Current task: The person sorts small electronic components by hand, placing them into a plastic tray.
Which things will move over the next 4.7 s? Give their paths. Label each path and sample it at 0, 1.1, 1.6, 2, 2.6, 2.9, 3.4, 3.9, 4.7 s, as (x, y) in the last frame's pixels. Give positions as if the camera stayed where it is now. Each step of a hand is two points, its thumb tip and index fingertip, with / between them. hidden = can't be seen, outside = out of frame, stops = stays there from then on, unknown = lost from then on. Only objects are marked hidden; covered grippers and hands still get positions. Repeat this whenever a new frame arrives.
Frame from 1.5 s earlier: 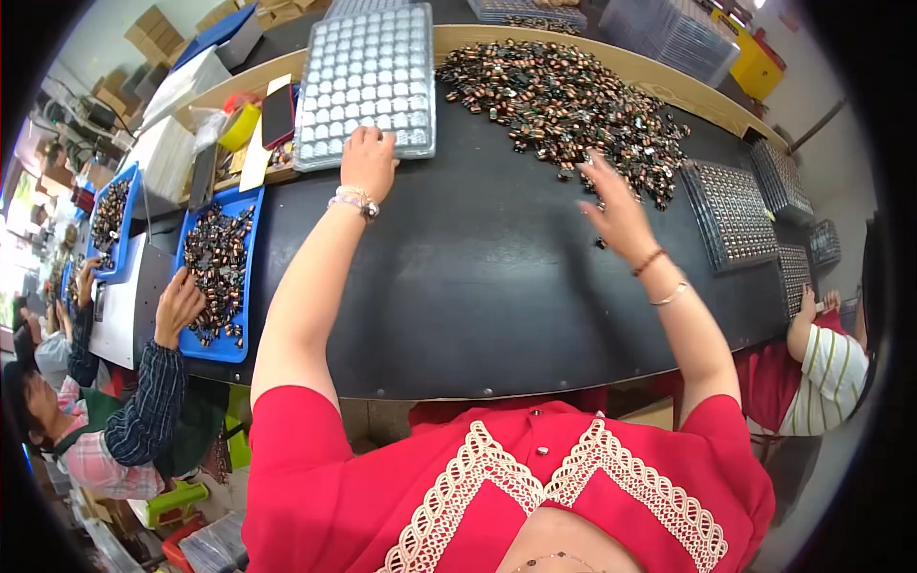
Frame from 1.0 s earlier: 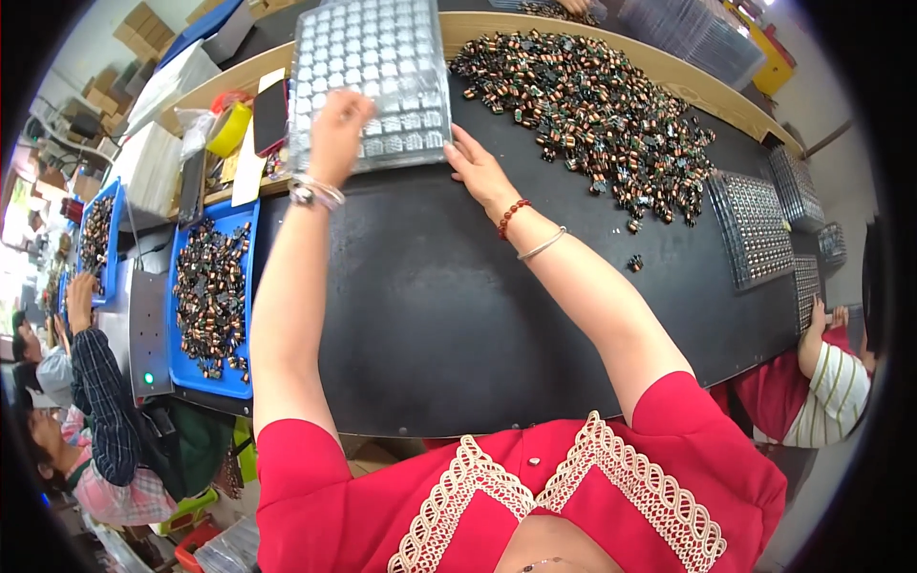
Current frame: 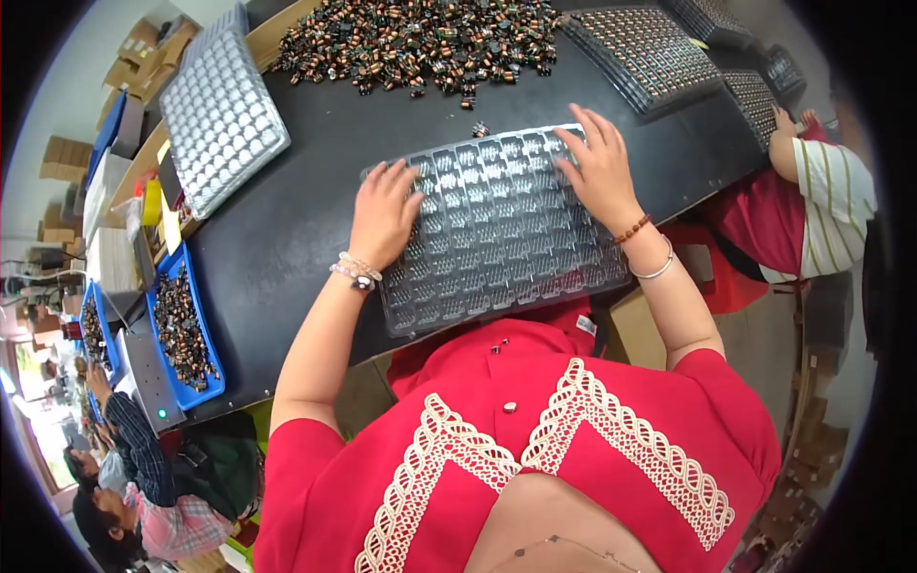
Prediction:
clear plastic compartment tray: (502, 229) (456, 232) stops
copper coil component: (480, 130) (368, 184) (371, 182) (375, 198) stops
copper coil component: hidden hidden hidden (453, 128) (471, 149) (469, 147) (445, 147) (439, 155) (430, 166)
copper coil component: hidden hidden hidden hidden (390, 136) (394, 140) (393, 140) (392, 140) (384, 189)
left hand: (415, 192)/(410, 165) (368, 191)/(369, 185) (371, 195)/(373, 185) (384, 91)/(363, 86) (387, 139)/(385, 135) (389, 146)/(387, 139) (388, 146)/(385, 140) (386, 146)/(385, 139) (379, 196)/(377, 189)
right hand: (562, 157)/(560, 124) (459, 130)/(451, 115) (463, 131)/(466, 123) (465, 138)/(474, 136) (488, 163)/(485, 154) (490, 162)/(489, 155) (468, 160)/(470, 155) (471, 169)/(469, 160) (478, 105)/(476, 93)

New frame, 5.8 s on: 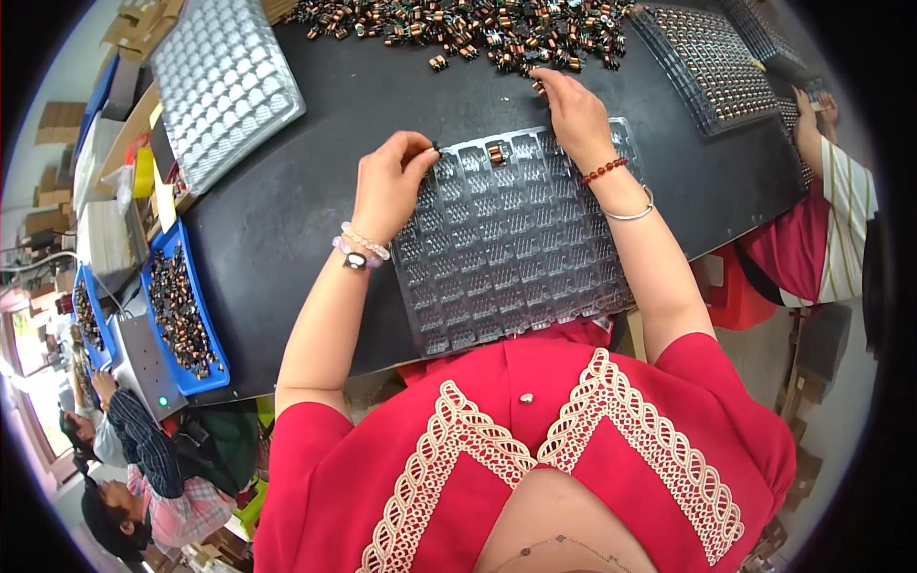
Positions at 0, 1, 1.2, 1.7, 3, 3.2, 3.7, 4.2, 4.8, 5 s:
copper coil component: hidden (445, 116) (458, 146) hidden (436, 168) stops
copper coil component: (539, 86) hidden hidden hidden (491, 157) stops
copper coil component: hidden hidden hidden hidden (384, 109) (383, 182) (395, 197) (393, 199) (390, 201) hidden
left hand: (434, 155)/(427, 148) (442, 123)/(438, 103) (458, 157)/(454, 139) (459, 151)/(457, 138) (391, 124)/(380, 109) (388, 194)/(380, 174) (393, 205)/(389, 193) (417, 149)/(426, 137) (419, 143)/(422, 129) (410, 172)/(408, 163)
right hand: (542, 86)/(536, 74) (541, 94)/(540, 87) (537, 100)/(537, 91) (542, 110)/(542, 108) (509, 76)/(497, 52) (512, 89)/(507, 79) (510, 109)/(507, 93) (521, 95)/(518, 83) (531, 75)/(523, 67) (544, 59)/(525, 63)

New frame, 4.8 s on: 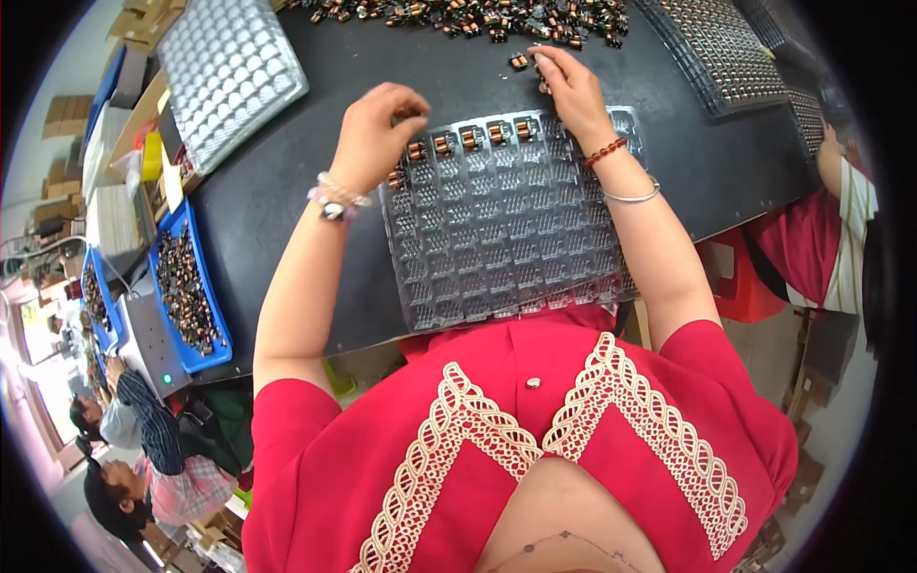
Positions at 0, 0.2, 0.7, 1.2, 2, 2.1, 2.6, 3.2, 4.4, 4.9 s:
copper coil component: hidden hidden (400, 163) (398, 160) (396, 156) (395, 148) (443, 152) (447, 165) stops
copper coil component: hidden (551, 60) (524, 97) (487, 127) (487, 129) (487, 132) hidden hidden (474, 146) (470, 160)
copper coil component: hidden (560, 75) (536, 111) (506, 147) (504, 149) (504, 149) (522, 152) (544, 137) (527, 119) (520, 128)
left hand: (426, 122)/(429, 108) (417, 150)/(415, 141) (417, 165)/(413, 158) (417, 149)/(417, 146) (419, 155)/(414, 149) (419, 156)/(416, 148) (451, 161)/(445, 144) (463, 119)/(459, 111) (471, 151)/(465, 142) (471, 122)/(469, 117)
right hand: (538, 57)/(529, 49) (550, 41)/(531, 45) (536, 83)/(513, 82) (497, 110)/(479, 113) (494, 114)/(481, 122) (493, 115)/(480, 124) (504, 119)/(487, 130) (532, 108)/(513, 102) (517, 123)/(516, 107) (528, 134)/(524, 123)

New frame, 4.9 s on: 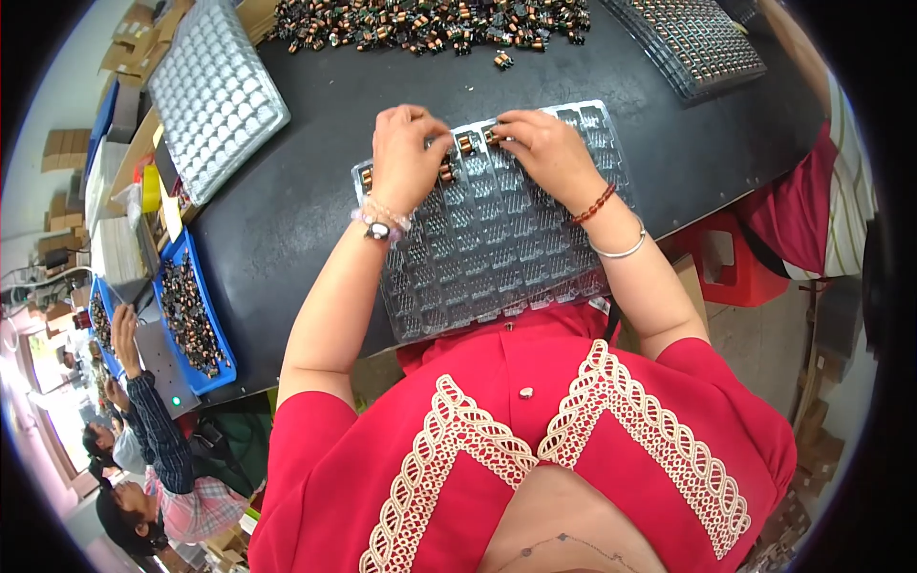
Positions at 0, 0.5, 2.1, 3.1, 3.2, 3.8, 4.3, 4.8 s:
copper coil component: (491, 136) (479, 143) (472, 164) stops
copper coil component: (503, 60) (475, 72) (499, 158) stops
heap of copper coil components: (430, 21) (430, 21) outside (402, 0) outside (395, 10) (396, 56) (396, 56)
left hand: (447, 135)/(445, 131) (475, 87)/(477, 68) (422, 31)/(393, 9) (297, 13)/(286, 25) (306, 10)/(299, 20) (444, 66)/(425, 42) (364, 120)/(365, 107) (363, 135)/(362, 125)
right hand: (504, 141)/(499, 131) (490, 153)/(487, 144) (455, 38)/outside outside outside (463, 74)/(445, 56) (536, 114)/(538, 107) (509, 98)/(509, 87)

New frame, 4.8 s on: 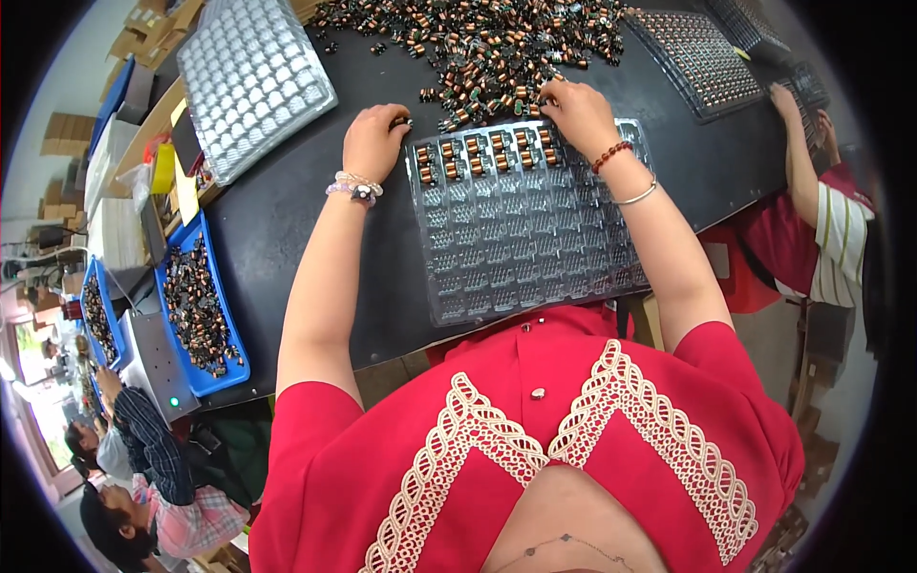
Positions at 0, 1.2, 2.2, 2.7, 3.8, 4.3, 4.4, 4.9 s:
copper coil component: (403, 122) (424, 198) stops
copper coil component: (546, 99) (540, 127) (559, 173) stops
copper coil component: hidden (418, 94) (443, 126) (443, 126) (452, 190) stops
copper coil component: hidden hidden hidden hidden (527, 97) (532, 173) stops
copper coil component: hidden hidden hidden hidden hidden (440, 116) (439, 117) (424, 135)
left hand: (403, 127)/(403, 117) (420, 96)/(416, 83) (439, 133)/(436, 121) (439, 134)/(437, 122) (455, 198)/(449, 191) (441, 125)/(441, 107) (437, 125)/(438, 110) (427, 132)/(418, 126)
right hand: (545, 105)/(545, 95) (537, 136)/(540, 132) (559, 182)/(555, 167) (559, 173)/(548, 160) (528, 100)/(529, 94) (534, 180)/(534, 168) (533, 183)/(534, 172) (527, 120)/(534, 115)

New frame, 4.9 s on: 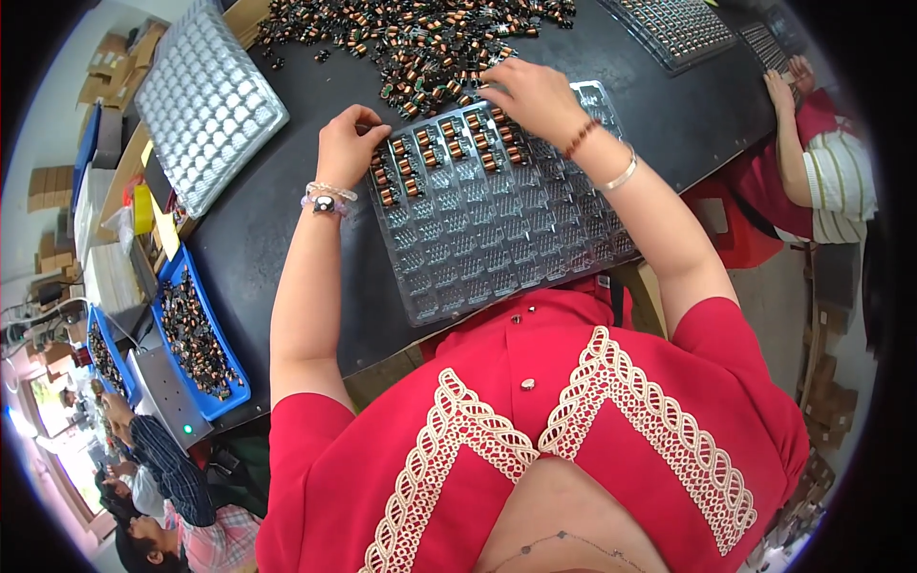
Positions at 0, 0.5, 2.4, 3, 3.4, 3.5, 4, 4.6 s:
copper coil component: (381, 132) (437, 174) stops
copper coil component: hidden hidden hidden hidden (435, 98) (424, 96) (455, 159) (456, 171)
left hand: (383, 129)/(374, 124) (436, 180)/(440, 166) (440, 185)/(438, 174) (442, 175)/(433, 167) (432, 105)/(430, 93) (420, 107)/(426, 94) (452, 168)/(451, 154) (459, 177)/(456, 171)
right hand: (481, 101)/(489, 94) (477, 92)/(473, 89) (472, 101)/(473, 94) (471, 101)/(473, 94) (462, 109)/(461, 94) stops

